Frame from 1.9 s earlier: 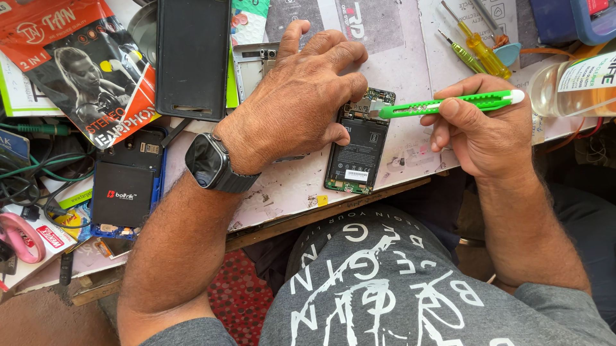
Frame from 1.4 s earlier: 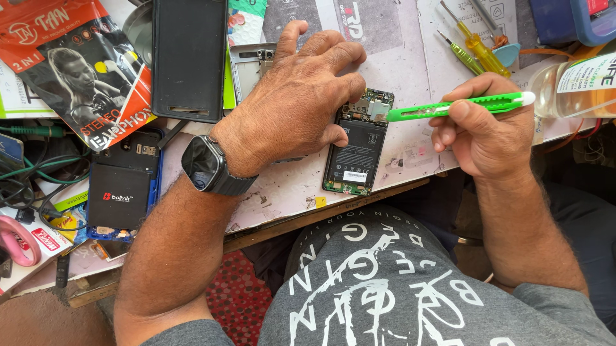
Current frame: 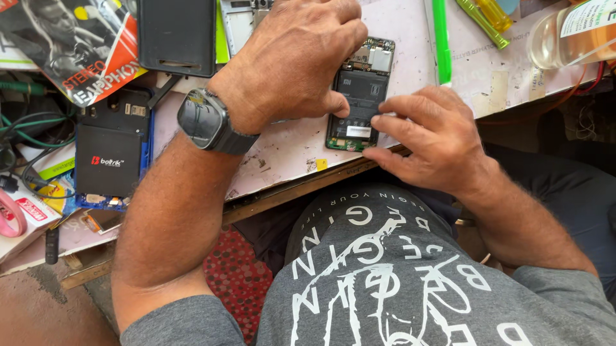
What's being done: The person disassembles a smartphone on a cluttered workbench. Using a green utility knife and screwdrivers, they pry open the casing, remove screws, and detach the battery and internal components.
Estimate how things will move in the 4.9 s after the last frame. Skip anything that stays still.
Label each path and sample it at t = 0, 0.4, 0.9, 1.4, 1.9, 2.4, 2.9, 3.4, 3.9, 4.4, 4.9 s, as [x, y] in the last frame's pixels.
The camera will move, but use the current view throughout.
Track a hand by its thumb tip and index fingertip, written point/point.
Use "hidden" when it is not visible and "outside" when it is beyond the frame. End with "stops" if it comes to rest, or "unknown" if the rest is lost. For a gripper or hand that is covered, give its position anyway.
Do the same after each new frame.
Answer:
yellow screwdriver: [491, 11] [491, 11] [491, 11] [491, 11] [491, 11] [491, 11] outside [433, 100] [449, 132] [441, 136] [433, 134]
slim metallic green screwdriver: [480, 20] [480, 20] [480, 20] [480, 20] outside [464, 23] stops
opened smartphone chassis: [360, 95] [361, 95] [358, 89] [363, 77] stops
left hand: [346, 113]/[352, 47] [346, 109]/[349, 39] [342, 109]/[350, 31] [347, 98]/[347, 28] [346, 101]/[347, 21] [344, 100]/[350, 20] [341, 100]/[346, 20] [341, 100]/[344, 15] [344, 96]/[348, 18] stops
right hand: [374, 146]/[383, 121] [400, 105]/[407, 92] [425, 47]/[415, 25] [480, 8]/outside [463, 19]/[475, 18] [453, 45]/[465, 28] [472, 9]/outside [438, 104]/[446, 92] [452, 134]/[455, 124] [443, 134]/[446, 126] [442, 132]/[442, 125]

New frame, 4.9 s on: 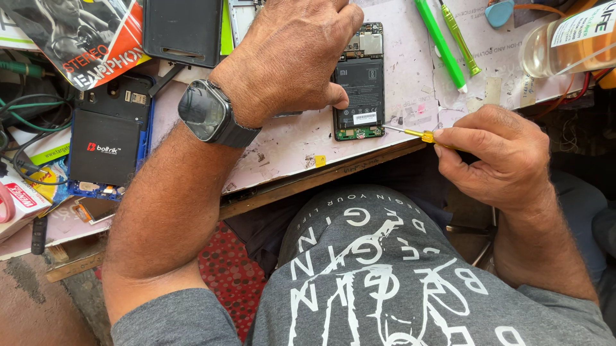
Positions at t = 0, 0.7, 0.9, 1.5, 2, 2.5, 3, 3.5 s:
yellow screwdriver: [433, 138] [426, 146] [421, 151] [415, 155] [424, 151] [412, 150] [418, 136] [422, 135]
left hand: [341, 102]/[350, 23] [340, 98]/[347, 24] [340, 98]/[349, 23] [337, 135]/[356, 33] [329, 120]/[349, 39] [329, 123]/[353, 35] [334, 132]/[351, 45] [337, 122]/[353, 43]
right hand: [439, 138]/[440, 131] [426, 150]/[432, 140] [423, 158]/[429, 149] [408, 160]/[419, 152] [421, 152]/[430, 148] [409, 150]/[417, 145] [414, 141]/[425, 135] [415, 140]/[428, 135]

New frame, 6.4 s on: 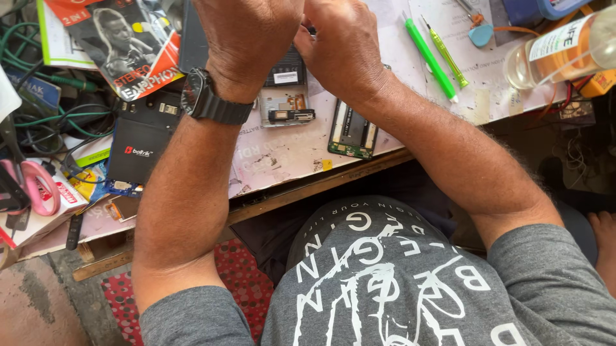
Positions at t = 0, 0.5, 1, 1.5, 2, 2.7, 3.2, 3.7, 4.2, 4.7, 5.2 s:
yellow screwdriver: hidden [449, 61] [449, 79] [432, 81] [432, 84] [434, 80] [428, 81] [424, 79] [431, 78] stops
right hand: [290, 16]/[295, 9] [419, 66]/[437, 64] [427, 85]/[441, 84] [410, 84]/[425, 85] [409, 86]/[424, 86] [411, 86]/[425, 82] [408, 86]/[420, 84] [404, 84]/[416, 82] [407, 88]/[424, 79] [410, 90]/[429, 76] [412, 88]/[430, 76]

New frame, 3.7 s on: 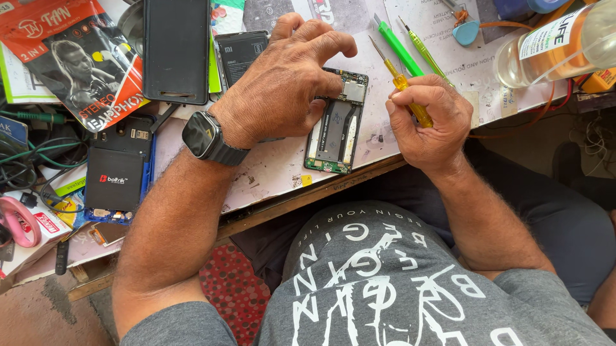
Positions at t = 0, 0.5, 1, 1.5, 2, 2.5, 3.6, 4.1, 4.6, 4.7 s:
left hand: [322, 102]/[337, 100] [316, 97]/[331, 72] [316, 97]/[336, 60] [317, 98]/[331, 63] stops
right hand: [389, 97]/[399, 96] [392, 101]/[408, 92] [396, 103]/[413, 89] [397, 101]/[413, 90] [399, 99]/[413, 92] stops

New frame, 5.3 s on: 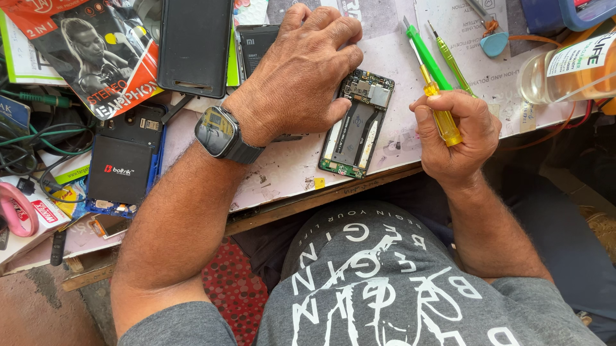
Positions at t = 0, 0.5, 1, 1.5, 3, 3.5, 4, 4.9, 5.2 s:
yellow screwdriver: [438, 103] [439, 102] [442, 101] [443, 101] [443, 100] [443, 103] [435, 119] [437, 127] [501, 72]
left hand: [338, 97]/[354, 56] [343, 98]/[352, 56] [344, 99]/[354, 55] [345, 100]/[354, 53] [347, 99]/[353, 56] [344, 100]/[353, 55] [343, 100]/[352, 60] [336, 98]/[349, 71] [352, 103]/[355, 70]
right hand: [419, 103]/[436, 100] [420, 102]/[437, 99] [425, 102]/[441, 98] [424, 102]/[441, 99] [424, 101]/[442, 98] [425, 103]/[445, 97] [421, 130]/[433, 105] [423, 136]/[438, 112] [481, 76]/[492, 68]

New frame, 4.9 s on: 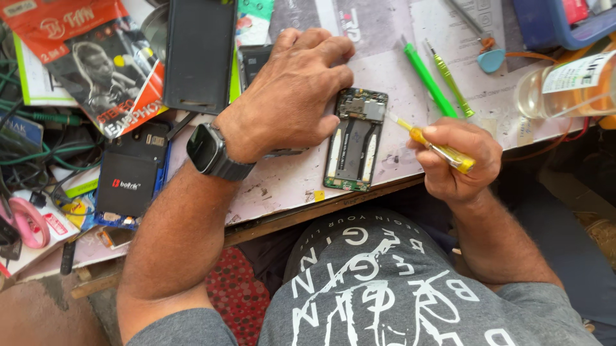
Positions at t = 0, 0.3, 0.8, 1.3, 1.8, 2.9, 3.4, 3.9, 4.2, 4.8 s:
green utility knife: [429, 82] [429, 82] [429, 82] [432, 61] [444, 75] [462, 154] [447, 147] [436, 153] [476, 147] [476, 139]
yellow screwdriver: [429, 143] [493, 88] [476, 74] stops
opened smartphone chassis: [356, 139] [359, 137] [360, 138] [366, 140] [366, 143] [364, 144] [363, 145] [365, 146] stops
left hand: [331, 112]/[344, 86] [347, 117]/[350, 85] [347, 111]/[348, 82] [353, 113]/[354, 87] [350, 116]/[356, 86] [334, 119]/[349, 91] [340, 124]/[351, 90] [336, 106]/[346, 93] [345, 121]/[353, 91] [349, 124]/[355, 89]
right hand: [417, 151]/[431, 127] [475, 90]/[485, 83] [473, 97]/[473, 75] [443, 75]/[450, 57] [444, 100]/[426, 67] [427, 144]/[433, 129] [409, 141]/[413, 123] [404, 148]/[405, 131] [433, 135]/[439, 122] [441, 127]/[451, 114]

